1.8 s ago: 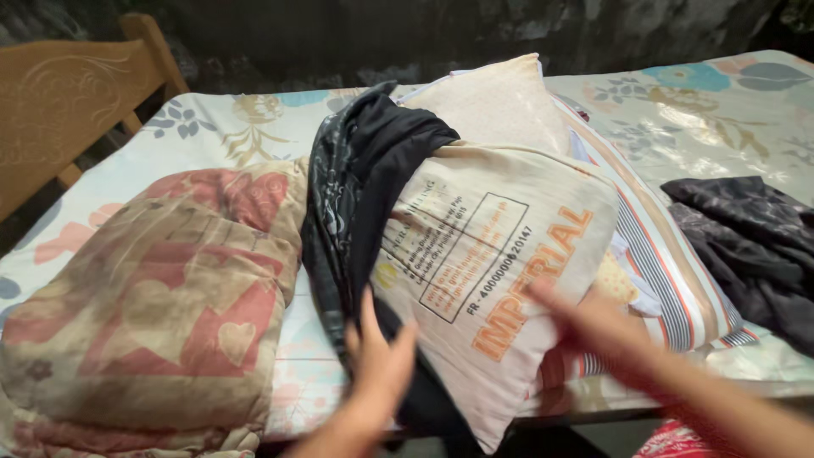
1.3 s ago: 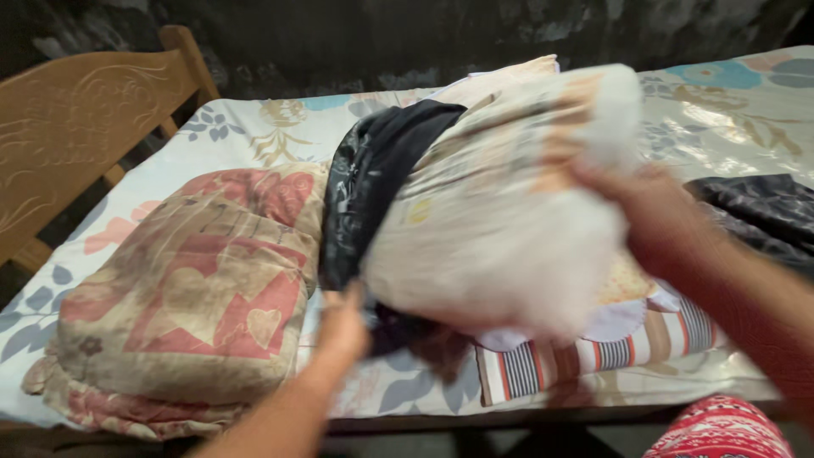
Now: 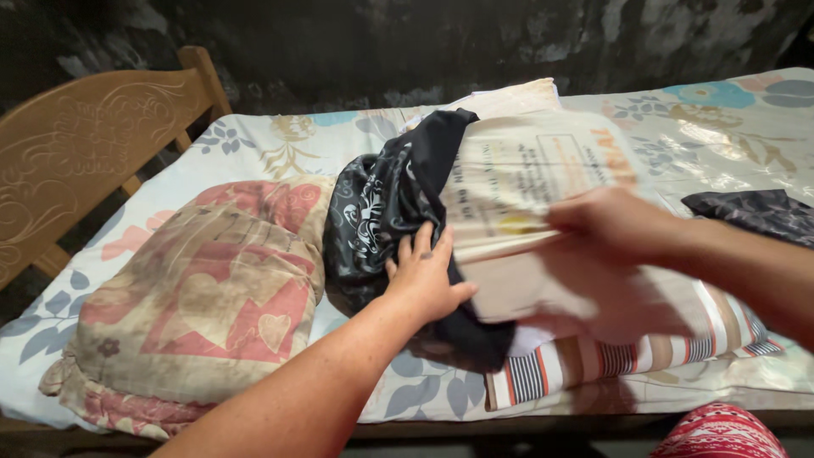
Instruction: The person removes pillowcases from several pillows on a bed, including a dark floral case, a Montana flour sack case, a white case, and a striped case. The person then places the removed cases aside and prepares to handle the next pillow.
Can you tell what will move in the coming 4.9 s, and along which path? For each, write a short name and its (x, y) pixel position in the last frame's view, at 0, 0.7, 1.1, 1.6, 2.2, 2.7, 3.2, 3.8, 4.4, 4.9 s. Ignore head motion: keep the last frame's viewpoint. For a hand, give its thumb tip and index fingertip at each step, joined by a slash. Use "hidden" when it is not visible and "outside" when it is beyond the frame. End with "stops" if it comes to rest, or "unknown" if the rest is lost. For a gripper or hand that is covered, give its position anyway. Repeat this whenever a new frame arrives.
black floral pillowcase: (394, 223) (405, 234) (395, 243) (386, 256) (395, 260) (398, 255) (381, 233) (387, 213) (359, 237) (376, 251)
Montana flour sack pillow: (553, 229) (573, 236) (562, 266) (548, 274) (563, 239) (570, 241) (529, 242) (531, 241) (518, 239) (521, 243)
left hand: (468, 295)/(447, 230) (466, 295)/(453, 231) (425, 247)/(423, 199) (414, 293)/(351, 252) (451, 340)/(397, 283) (410, 345)/(384, 312) (346, 291)/(341, 264) (391, 282)/(339, 219) (387, 191)/(365, 185) (402, 169)/(403, 181)
right hand: (559, 239)/(556, 234) (521, 175)/(533, 160) (588, 205)/(603, 205) (670, 252)/(683, 261) (619, 181)/(641, 129) (488, 345)/(473, 338) (546, 255)/(543, 254) (585, 264)/(594, 224) (593, 250)/(611, 209) (587, 241)/(607, 193)

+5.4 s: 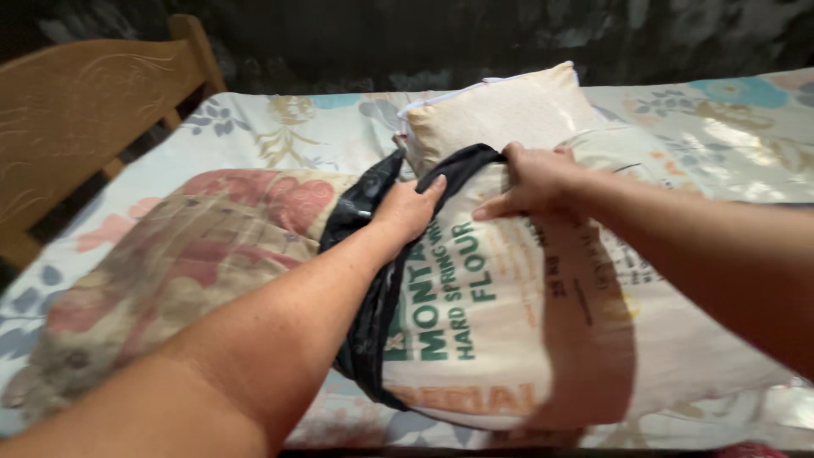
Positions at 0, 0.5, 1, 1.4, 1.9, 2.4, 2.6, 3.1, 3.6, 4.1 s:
black floral pillowcase: (371, 280) (348, 285) (342, 301) (340, 321) (451, 298) (443, 309) (451, 305) (456, 370) (455, 378) (455, 378)
Montana flour sack pillow: (541, 286) (554, 303) (553, 309) (547, 298) (612, 238) (605, 230) (610, 230) (587, 232) (588, 237) (562, 251)
left hand: (446, 178)/(438, 192) (384, 189)/(363, 190) (370, 197)/(391, 220) (373, 236)/(395, 248) (425, 203)/(443, 208) (433, 205)/(468, 207) (444, 228)/(475, 230) (472, 300)/(473, 271) (469, 262)/(446, 229) (427, 343)/(404, 300)
right hand: (480, 221)/(512, 160) (541, 242)/(569, 180) (558, 222)/(570, 195) (565, 180)/(573, 137) (626, 138)/(629, 137) (480, 309)/(507, 200) (495, 270)/(500, 225) (466, 268)/(465, 233) (732, 286)/(708, 292) (715, 196)/(692, 188)

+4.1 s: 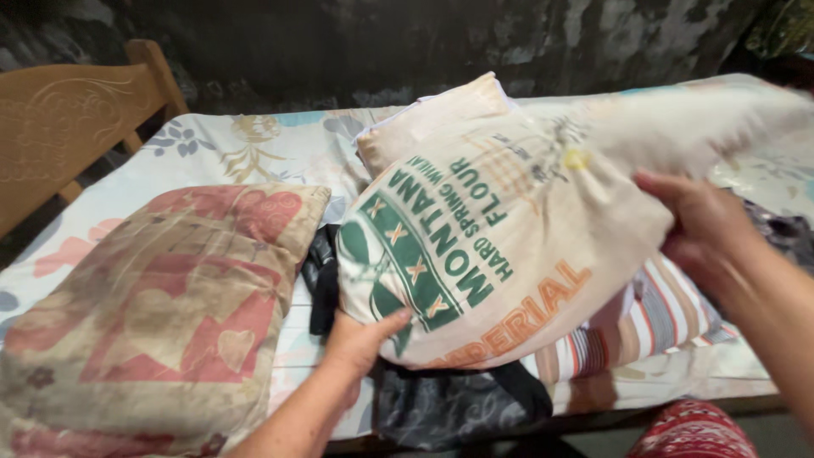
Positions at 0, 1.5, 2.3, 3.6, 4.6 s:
black floral pillowcase: (439, 394) (439, 394) hidden (438, 302) (540, 216)
Montana flour sack pillow: (521, 229) (487, 221) (499, 245) (207, 252) (202, 261)
left hand: (408, 319)/(386, 285) (537, 262)/(520, 222) (433, 187)/(412, 154) (262, 242)/(221, 206) (490, 245)/(491, 211)
right hand: (641, 174)/(625, 170) (656, 175)/(581, 169) (613, 200)/(629, 206) (492, 334)/(466, 308) (577, 192)/(568, 186)

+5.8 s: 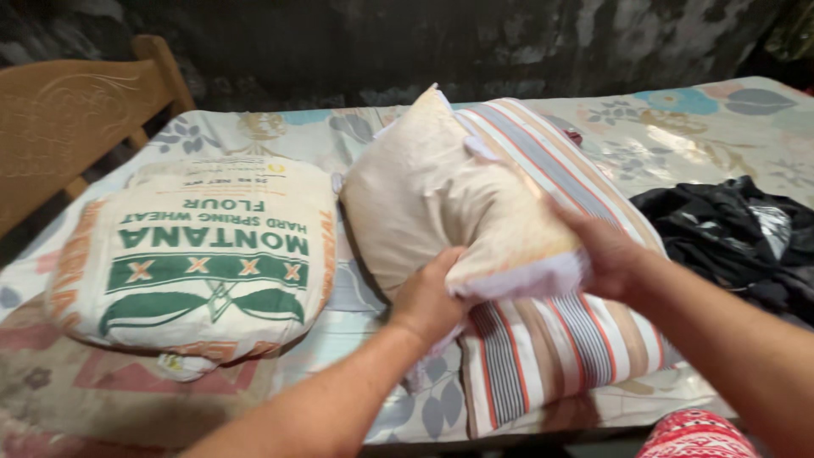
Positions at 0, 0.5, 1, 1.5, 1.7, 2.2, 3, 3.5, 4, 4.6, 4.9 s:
cream patterned pillow: (445, 204) (495, 232) (491, 206) (415, 269) (440, 254) (406, 295) (458, 293) (469, 293) (491, 288) (519, 270) (539, 244)
white ruffled pillowcase: (515, 267) (601, 350) (509, 189) (462, 218) (476, 212) (527, 245) (538, 228) (556, 220) (569, 222) (574, 236) (550, 251)
left hand: (480, 294)/(463, 254) (496, 345)/(512, 306) (454, 243)/(476, 227) (389, 302)/(405, 294) (401, 277)/(416, 264) (399, 267)/(341, 242) (401, 206)/(385, 201) (385, 208)/(401, 200) (447, 231)/(438, 214) (513, 321)/(502, 304) (454, 337)/(446, 327)
right hand: (539, 201)/(507, 220) (543, 196)/(527, 214) (550, 67)/(549, 65) (507, 237)/(537, 222) (514, 216)/(509, 201) (580, 298)/(579, 320) (411, 253)/(428, 231) (453, 227)/(451, 241) (471, 202)/(465, 217) (534, 157)/(523, 163) (564, 162)/(553, 156)

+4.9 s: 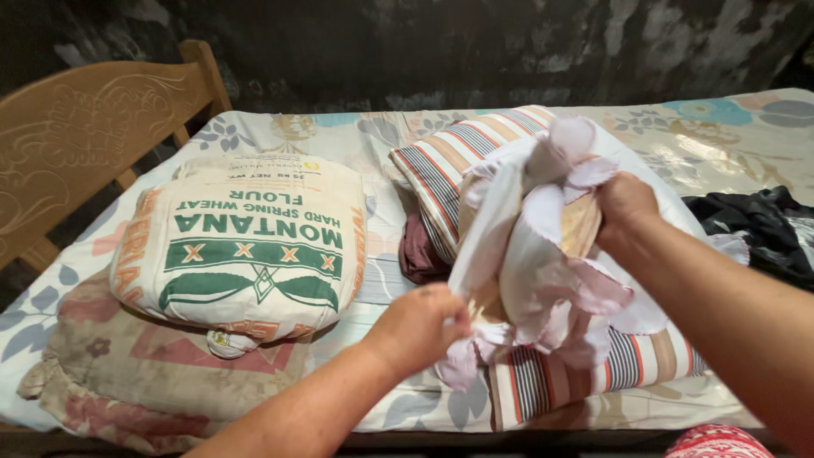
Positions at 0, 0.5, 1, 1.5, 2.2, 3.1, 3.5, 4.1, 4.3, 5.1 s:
cream patterned pillow: (566, 235) (429, 251) (442, 212) (459, 229) (489, 353) (485, 334) (494, 278) (426, 279) (432, 280) (425, 298)
white ruffled pillowcase: (572, 248) (564, 227) (578, 219) (570, 212) (583, 218) (596, 217) (604, 213) (578, 229) (566, 221) (549, 230)
left hand: (477, 326)/(468, 317) (417, 265)/(420, 259) (437, 225)/(433, 230) (430, 221)/(430, 208) (514, 301)/(522, 272) (484, 266)/(428, 220) (459, 178)/(423, 127) (448, 303)/(466, 286) (455, 267)/(466, 250) (432, 340)/(440, 312)
right hand: (588, 163)/(578, 156) (551, 271)/(545, 251) (543, 262)/(522, 277) (565, 278)/(560, 271) (509, 261)/(504, 250) (518, 248)/(517, 243) (599, 214)/(597, 211) (593, 319)/(587, 295) (605, 270)/(606, 267) (669, 227)/(650, 229)

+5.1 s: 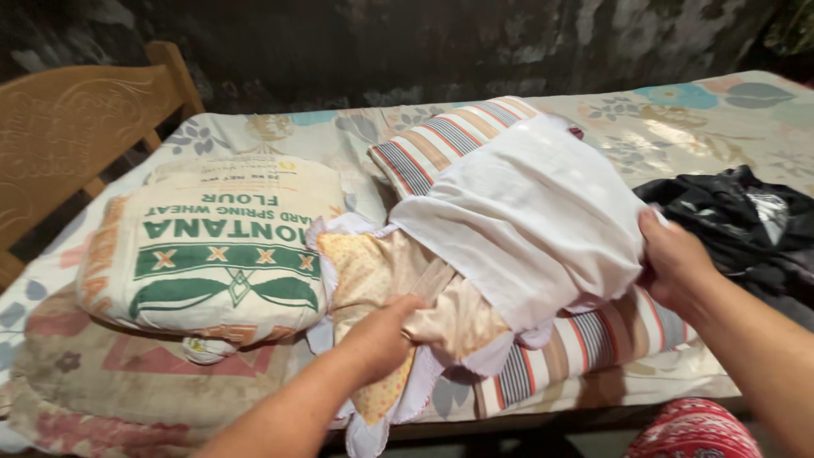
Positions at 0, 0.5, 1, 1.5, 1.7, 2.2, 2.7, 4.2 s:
cream patterned pillow: (413, 295) (407, 310) (419, 344) (433, 374) (441, 331) (408, 290) (367, 302) (451, 334)
white ruffled pillowcase: (534, 223) (558, 249) (556, 227) (561, 259) (583, 259) (587, 236) (526, 265) (545, 236)
left hand: (422, 336)/(429, 309) (419, 388)/(431, 348) (400, 286)/(392, 261) (439, 283)/(433, 270) (448, 219)/(457, 217) (369, 217)/(365, 219) (430, 372)/(447, 302) (435, 330)/(425, 288)
right hand: (649, 213)/(631, 217) (664, 193)/(677, 201) (621, 204)/(611, 177) (607, 163)/(605, 167) (576, 155)/(582, 150) (655, 148)/(656, 152) (570, 333)/(580, 231) (585, 181)/(594, 167)

